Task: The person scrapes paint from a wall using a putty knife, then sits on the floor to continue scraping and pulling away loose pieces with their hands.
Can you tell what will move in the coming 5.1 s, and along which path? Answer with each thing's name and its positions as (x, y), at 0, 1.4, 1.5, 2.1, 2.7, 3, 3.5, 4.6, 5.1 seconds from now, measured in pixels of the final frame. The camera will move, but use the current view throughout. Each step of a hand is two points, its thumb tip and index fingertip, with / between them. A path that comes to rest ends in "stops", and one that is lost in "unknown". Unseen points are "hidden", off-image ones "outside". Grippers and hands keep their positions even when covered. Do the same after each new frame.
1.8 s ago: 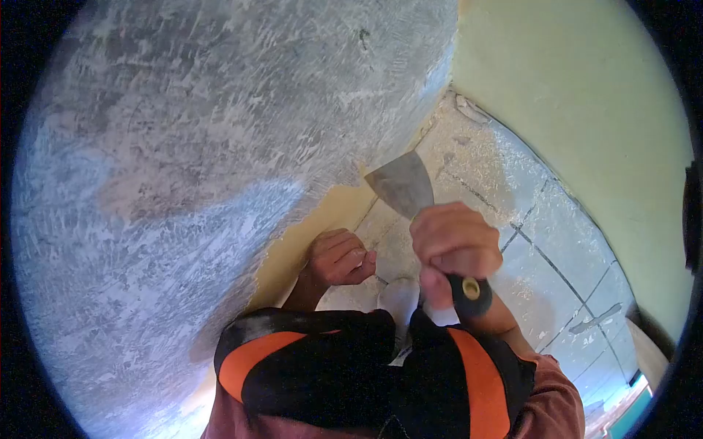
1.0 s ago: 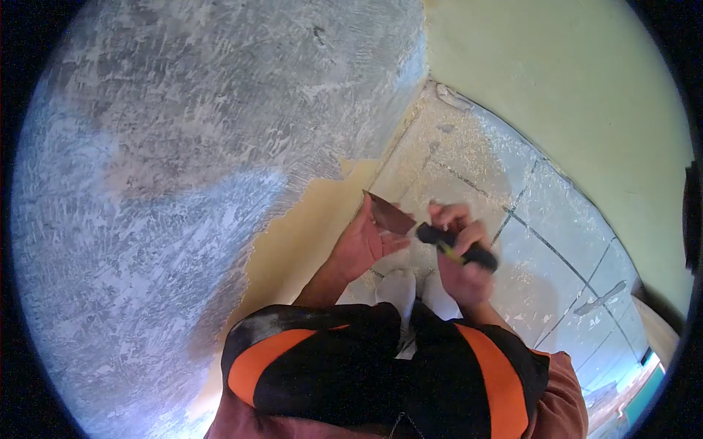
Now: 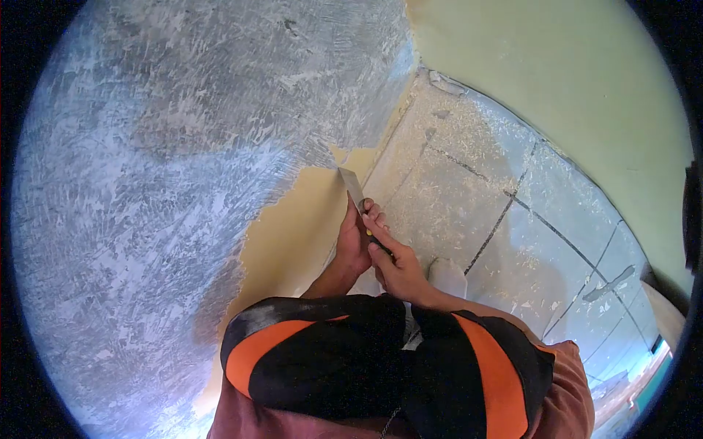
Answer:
putty knife with black and yellow handle: (364, 218) (363, 197) (360, 211) (360, 199) (359, 199) (357, 210) (387, 254) (364, 194) (369, 199)
left hand: (348, 197)/(368, 208) (352, 171)/(367, 190) (351, 185)/(367, 201) (350, 179)/(366, 190) (349, 175)/(366, 192) (345, 186)/(362, 203) (370, 224)/(391, 239) (353, 191)/(371, 193) (351, 179)/(378, 188)
right hand: (372, 250)/(366, 223) (365, 227)/(364, 199) (367, 238)/(363, 208) (366, 232)/(362, 204) (369, 232)/(365, 204) (365, 244)/(359, 215) (393, 276)/(386, 254) (369, 228)/(362, 205) (375, 228)/(369, 205)

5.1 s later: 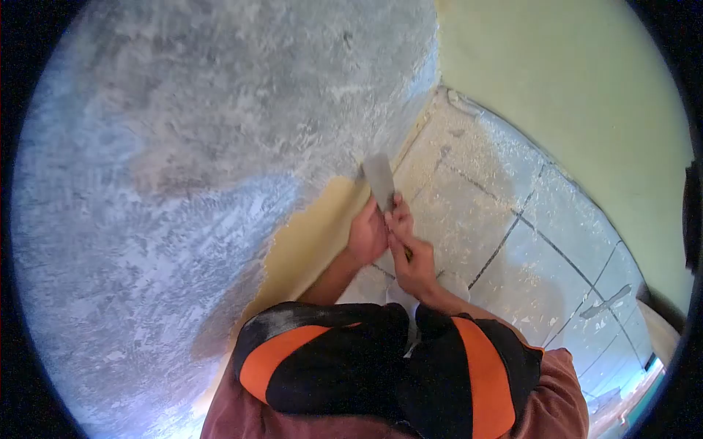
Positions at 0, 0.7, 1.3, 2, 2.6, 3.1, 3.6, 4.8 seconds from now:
putty knife with black and yellow handle: (388, 211) (391, 224) (393, 223) (387, 221) (390, 221) (390, 200) (384, 216) (396, 230)
left hand: (371, 190)/(397, 201) (373, 197)/(401, 206) (371, 193)/(404, 204) (367, 192)/(400, 203) (362, 191)/(398, 208) (363, 181)/(396, 200) (362, 189)/(394, 207) (404, 202)/(412, 214)
right hand: (391, 240)/(387, 217) (397, 245)/(390, 224) (398, 244)/(394, 228) (393, 242)/(387, 224) (395, 244)/(391, 222) (393, 232)/(388, 214) (389, 244)/(385, 222) (458, 262)/(455, 236)

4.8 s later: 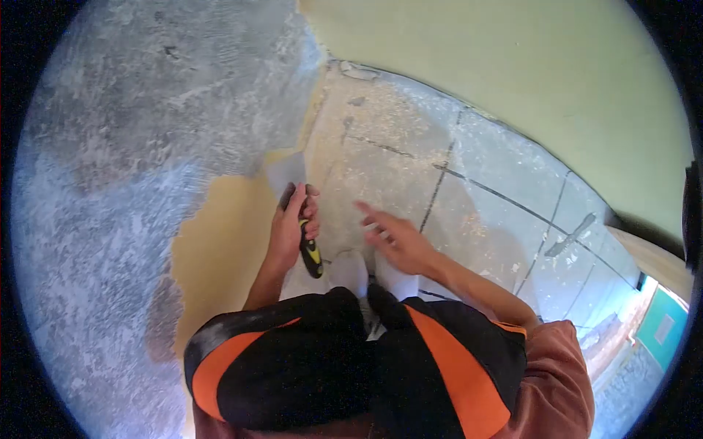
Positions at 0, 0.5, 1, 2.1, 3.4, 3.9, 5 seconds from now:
putty knife with black and yellow handle: (300, 214) (306, 224) (285, 215) (334, 211) (264, 287) (275, 366) (296, 251)
left hand: (300, 185)/(313, 194) (329, 206)/(324, 221) (305, 192)/(305, 205) (353, 189)/(357, 200) (283, 260)/(286, 263) (312, 355)/(295, 330) (313, 252)/(298, 241)
right hand: (376, 231)/(365, 205) (560, 226)/(566, 229) (555, 220)/(564, 224) (461, 261)/(473, 249) (543, 226)/(558, 225) (540, 228)/(554, 223) (545, 235)/(560, 236)

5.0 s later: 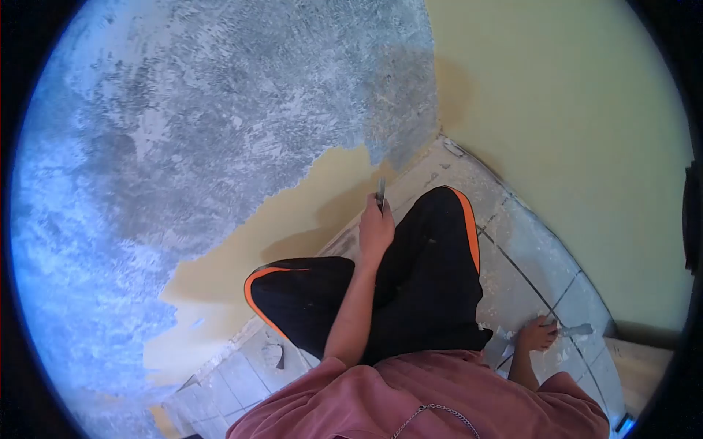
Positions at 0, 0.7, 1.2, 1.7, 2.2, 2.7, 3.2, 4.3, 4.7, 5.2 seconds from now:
putty knife with black and yellow handle: (380, 202) (402, 219) (353, 192) (388, 195) (362, 199) (396, 183) (417, 173) (408, 190) (386, 212) (343, 122)
left hand: (390, 204)/(383, 200) (409, 217)/(399, 210) (347, 177)/(363, 184) (344, 230)/(339, 208) (332, 211)/(344, 204) (374, 222)/(377, 219) (363, 264)/(354, 252) (349, 188)/(354, 185) (366, 191)/(381, 188) (312, 180)/(317, 178)
right hand: (544, 317)/(557, 323) (466, 230)/(474, 222) (362, 223)/(366, 193) (378, 217)/(382, 196) (368, 222)/(364, 200) (393, 199)/(387, 181) (412, 188)/(407, 167) (414, 211)/(413, 183) (403, 246)/(382, 213) (368, 74)/(376, 84)

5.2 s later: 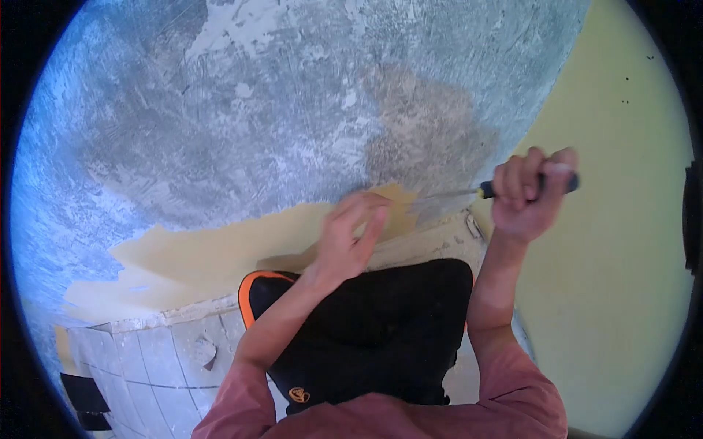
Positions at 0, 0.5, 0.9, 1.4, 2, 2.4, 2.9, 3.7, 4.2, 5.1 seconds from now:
putty knife with black and yellow handle: (488, 190) (443, 180) (476, 205) (464, 201) (467, 213) (449, 198) (439, 198) (433, 196) (440, 197) (440, 209)
left hand: (380, 215)/(384, 214) (348, 221)/(355, 219) (348, 219)/(355, 218) (349, 220)/(357, 219) (350, 221)/(358, 219) (352, 221)/(359, 219) (353, 221)/(360, 218) (352, 222)/(359, 219) (351, 221)/(359, 218) (328, 204)/(343, 199)
right hand: (553, 171)/(543, 178) (487, 201)/(489, 215) (510, 243)/(501, 252) (496, 229)/(489, 243) (490, 234)/(502, 242) (474, 203)/(469, 225) (464, 218)/(460, 236) (444, 216)/(449, 219) (466, 226)/(460, 236) (453, 241)/(456, 254)

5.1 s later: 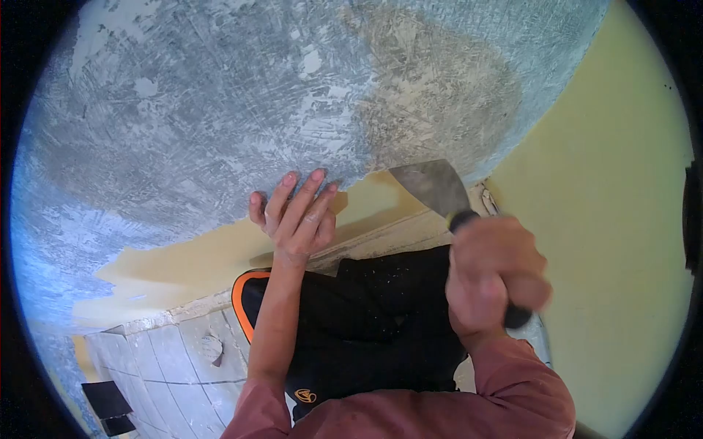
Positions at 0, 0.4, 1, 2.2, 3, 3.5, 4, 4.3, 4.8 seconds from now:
putty knife with black and yellow handle: (461, 219) (478, 241) (452, 219) (438, 211) (436, 218) (434, 219) (473, 255) (464, 258) (460, 231)
right hand: (478, 272)/(479, 282) (499, 296)/(490, 294) (521, 309)/(506, 301) (486, 271)/(486, 277) (481, 288)/(479, 288) (468, 285)/(458, 285) (483, 291)/(471, 282) (480, 335)/(473, 334) (488, 298)/(484, 303)

